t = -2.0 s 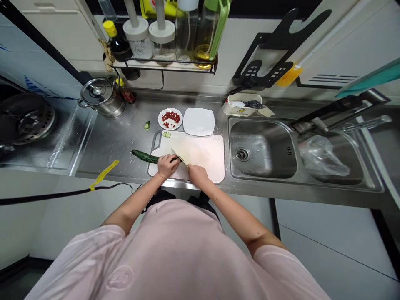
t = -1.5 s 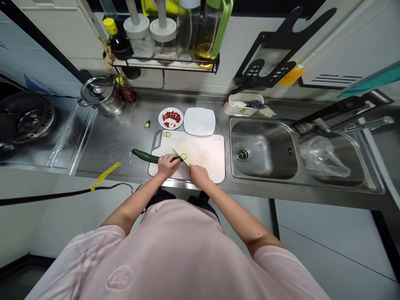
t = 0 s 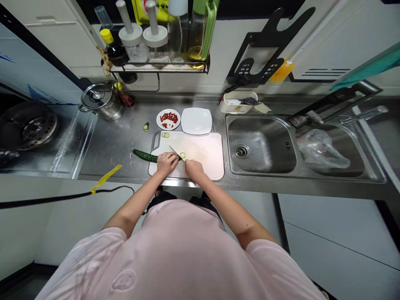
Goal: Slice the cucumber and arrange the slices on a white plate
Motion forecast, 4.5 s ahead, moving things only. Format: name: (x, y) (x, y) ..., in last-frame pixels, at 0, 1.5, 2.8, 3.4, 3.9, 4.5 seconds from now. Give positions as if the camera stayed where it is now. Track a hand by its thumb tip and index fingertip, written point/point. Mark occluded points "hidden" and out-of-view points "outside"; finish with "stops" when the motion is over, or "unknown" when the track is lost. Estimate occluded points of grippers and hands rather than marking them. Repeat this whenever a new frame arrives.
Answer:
kitchen knife: (181, 157) (202, 161) stops
thin cucumber slice: (182, 155) (184, 155) (170, 137) stops
left hand: (177, 159)/(178, 159) (184, 156)/(183, 155) (172, 137)/(170, 136) (167, 136)/(167, 134) (168, 135)/(168, 135) (173, 150)/(173, 148)
right hand: (190, 166)/(187, 166) (207, 169)/(208, 171) stops

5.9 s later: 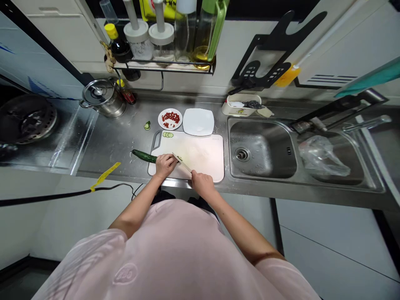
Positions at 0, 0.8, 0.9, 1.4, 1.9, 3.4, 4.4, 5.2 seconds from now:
kitchen knife: (186, 167) (186, 167) (186, 167) (184, 165) (180, 160) (180, 160) (180, 160) (185, 165)
right hand: (193, 178)/(194, 177) (193, 178)/(194, 177) (193, 178)/(194, 177) (192, 177)/(192, 175) (189, 173)/(188, 171) (189, 170)/(187, 170) (189, 169)/(187, 169) (192, 173)/(190, 173)

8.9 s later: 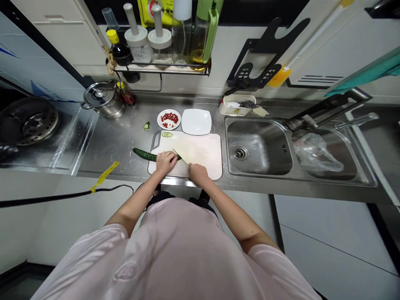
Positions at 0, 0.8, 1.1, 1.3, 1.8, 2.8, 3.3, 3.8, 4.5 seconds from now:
kitchen knife: (184, 161) (190, 162) (191, 161) (192, 161) (192, 161) (196, 160) (197, 160) (198, 158) (197, 155)
thin cucumber slice: hidden (188, 158) (189, 155) (188, 153) (188, 153) (172, 134) stops
left hand: (177, 157)/(177, 157) (176, 156)/(176, 155) (174, 151)/(173, 148) (185, 154)/(184, 148) (189, 153)/(189, 153) (171, 133)/(171, 133) (171, 133)/(171, 133) (165, 135)/(167, 133) (175, 155)/(174, 154)
right hand: (192, 169)/(190, 169) (197, 172)/(196, 169) (197, 171)/(199, 162) (196, 170)/(198, 159) (196, 171)/(198, 161) (202, 169)/(204, 162) (202, 169)/(204, 163) (204, 168)/(205, 163) (203, 166)/(202, 163)

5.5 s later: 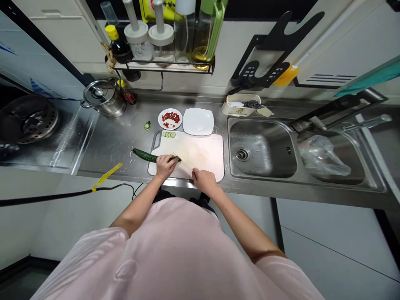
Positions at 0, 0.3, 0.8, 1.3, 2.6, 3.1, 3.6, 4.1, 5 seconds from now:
kitchen knife: (188, 167) (186, 166) (186, 166) (184, 164) (182, 162) (182, 162) (182, 162) (180, 160) (179, 159)
right hand: (194, 173)/(195, 174) (194, 175)/(195, 175) (193, 178)/(194, 175) (191, 175)/(191, 174) (191, 172)/(189, 172) (190, 172)/(188, 172) (190, 171)/(188, 171) (188, 169)/(186, 169) (187, 168)/(185, 168)

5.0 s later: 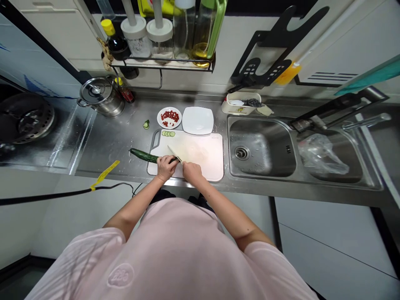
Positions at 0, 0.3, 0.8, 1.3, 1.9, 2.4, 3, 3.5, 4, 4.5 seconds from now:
kitchen knife: (179, 158) (182, 163) (182, 162) (181, 160) (180, 158) (182, 161) (179, 158) (185, 163) (186, 163) (189, 161)
right hand: (187, 167)/(185, 168) (189, 170)/(187, 171) (189, 170)/(187, 170) (188, 169)/(187, 169) (187, 165)/(186, 166) (189, 168)/(188, 169) (186, 164)/(185, 165) (192, 171)/(191, 171) (192, 171)/(192, 172) (198, 170)/(197, 166)

